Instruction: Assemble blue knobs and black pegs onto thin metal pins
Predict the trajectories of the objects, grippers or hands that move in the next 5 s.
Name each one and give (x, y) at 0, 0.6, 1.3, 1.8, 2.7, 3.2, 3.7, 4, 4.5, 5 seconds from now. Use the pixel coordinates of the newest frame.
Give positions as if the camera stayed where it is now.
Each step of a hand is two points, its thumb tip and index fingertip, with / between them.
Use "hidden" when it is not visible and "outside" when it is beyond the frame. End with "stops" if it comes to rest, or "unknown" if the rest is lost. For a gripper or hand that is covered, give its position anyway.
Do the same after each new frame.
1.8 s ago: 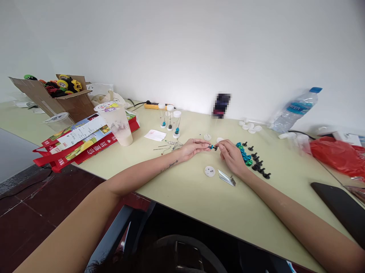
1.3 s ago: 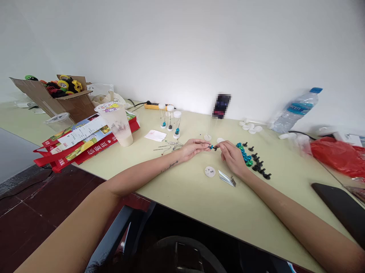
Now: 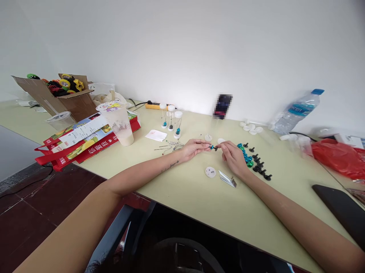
right hand: (222, 145)/(215, 148) (223, 146)/(215, 148) (223, 145)/(215, 147) (223, 146)/(215, 149) (224, 145)/(215, 146) (223, 146)/(215, 146) (223, 146)/(214, 147) (223, 146)/(215, 147) (216, 150)/(216, 150) (216, 150)/(216, 149)

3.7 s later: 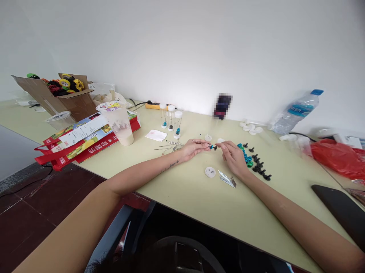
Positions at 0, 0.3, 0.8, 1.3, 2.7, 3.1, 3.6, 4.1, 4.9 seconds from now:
right hand: (223, 146)/(214, 147) (223, 146)/(215, 147) (216, 150)/(215, 150) stops

